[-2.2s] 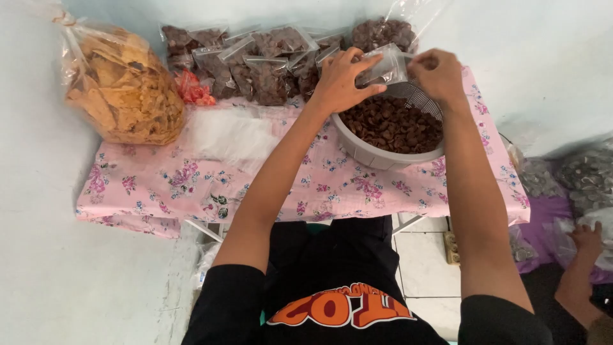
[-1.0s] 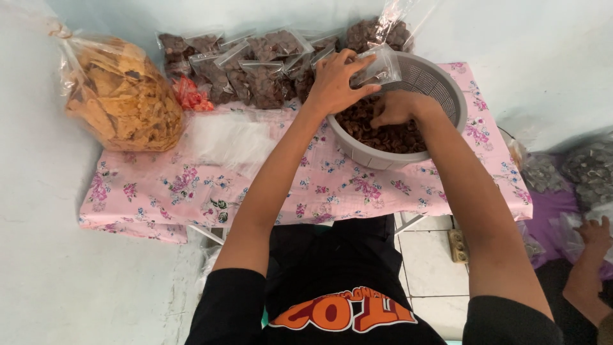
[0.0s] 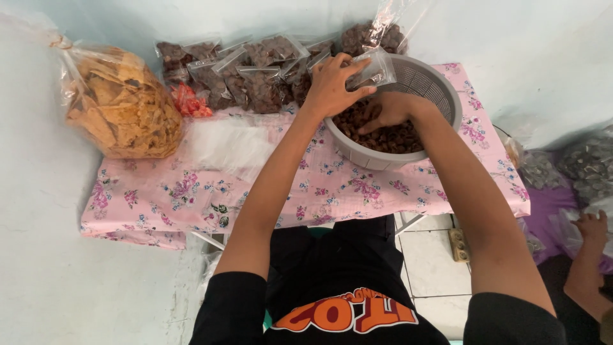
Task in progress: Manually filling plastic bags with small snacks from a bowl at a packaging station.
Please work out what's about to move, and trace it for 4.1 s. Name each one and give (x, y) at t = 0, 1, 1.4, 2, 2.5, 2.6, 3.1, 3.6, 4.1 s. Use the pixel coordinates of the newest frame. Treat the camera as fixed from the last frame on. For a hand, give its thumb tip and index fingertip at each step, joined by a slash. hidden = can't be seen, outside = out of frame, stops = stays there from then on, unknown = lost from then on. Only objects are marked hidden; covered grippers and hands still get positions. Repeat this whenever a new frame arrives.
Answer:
right hand: (358, 133)/(366, 120) (389, 106)/(388, 96) (386, 104)/(388, 103) (369, 126)/(375, 106) (373, 127)/(376, 120) (375, 128)/(375, 120) (370, 123)/(370, 111) (377, 123)/(371, 118) (368, 117)/(375, 115)

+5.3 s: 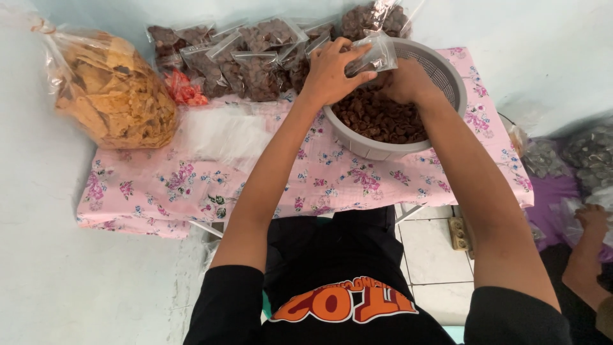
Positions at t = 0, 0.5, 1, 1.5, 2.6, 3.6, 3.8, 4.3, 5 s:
left hand: (374, 72)/(370, 45) (373, 72)/(370, 46) (373, 72)/(370, 44) (373, 72)/(370, 45) (372, 75)/(364, 38) (373, 75)/(368, 37) (375, 75)/(368, 36) (373, 75)/(359, 31) (372, 70)/(354, 51)
right hand: (376, 95)/(383, 91) (383, 109)/(376, 108) (385, 95)/(386, 102) (381, 102)/(377, 97) (396, 37)/(398, 40) (397, 33)/(373, 54) (389, 36)/(369, 54) (388, 42)/(372, 58) (360, 118)/(368, 97)

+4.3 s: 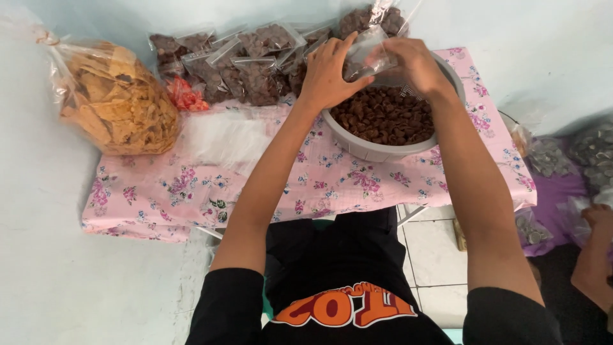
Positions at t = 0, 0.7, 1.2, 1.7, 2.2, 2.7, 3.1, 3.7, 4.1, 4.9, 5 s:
handful of brown snacks: hidden hidden hidden hidden (368, 104) (398, 73) (415, 47) (411, 46) stops
left hand: (372, 77)/(357, 34) (371, 72)/(352, 53) (374, 74)/(369, 33) (374, 74)/(369, 35) (373, 72)/(368, 34) (369, 72)/(366, 38) stops
right hand: (385, 44)/(370, 61) (360, 120)/(368, 99) (368, 116)/(368, 90) (356, 119)/(351, 103) (365, 118)/(362, 116) (386, 83)/(387, 83) (392, 46)/(392, 42) (398, 52)/(388, 40) (401, 51)/(393, 35) (391, 51)/(390, 39) (391, 51)/(389, 41)

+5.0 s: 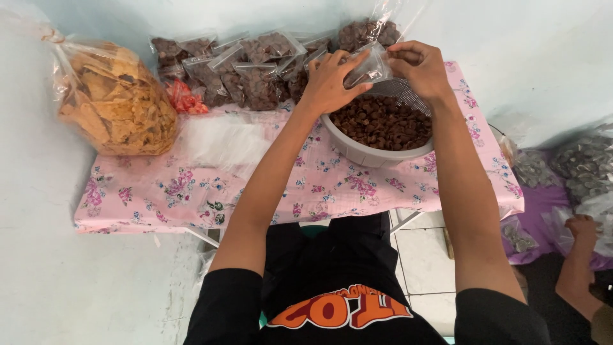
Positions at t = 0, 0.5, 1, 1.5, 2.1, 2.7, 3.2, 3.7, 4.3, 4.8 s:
right hand: (390, 61)/(388, 52) (388, 60)/(387, 46) (398, 45)/(387, 53) (395, 45)/(368, 69) (399, 68)/(393, 76) (373, 123)/(372, 119) (377, 117)/(379, 112) (378, 116)/(376, 106) (382, 90)/(380, 90) (389, 57)/(394, 36)

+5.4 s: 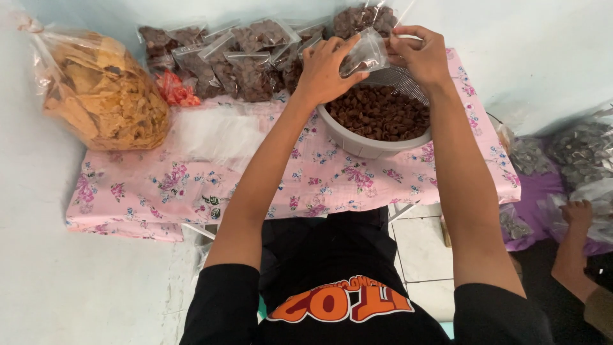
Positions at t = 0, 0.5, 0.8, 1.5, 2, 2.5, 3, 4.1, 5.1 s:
right hand: (390, 39)/(391, 35) (397, 30)/(380, 51) (391, 31)/(373, 55) (388, 36)/(371, 56) (373, 105)/(380, 97) (370, 118)/(373, 108) (375, 105)/(370, 104) (384, 45)/(394, 47) (415, 22)/(390, 47)

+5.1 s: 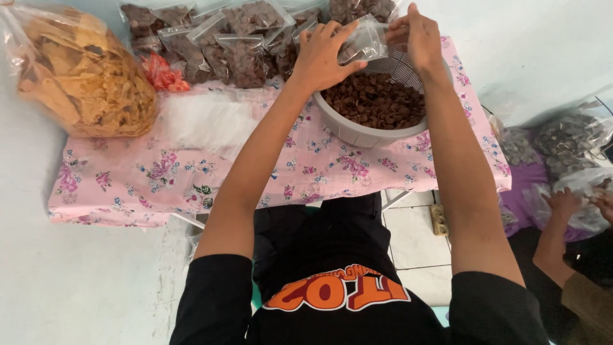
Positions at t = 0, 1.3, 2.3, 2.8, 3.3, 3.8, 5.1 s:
right hand: (415, 6)/(389, 32) (377, 72)/(381, 79) (392, 23)/(370, 37) (404, 30)/(399, 29) (361, 94)/(359, 76) (372, 84)/(364, 81) (373, 91)/(374, 74)

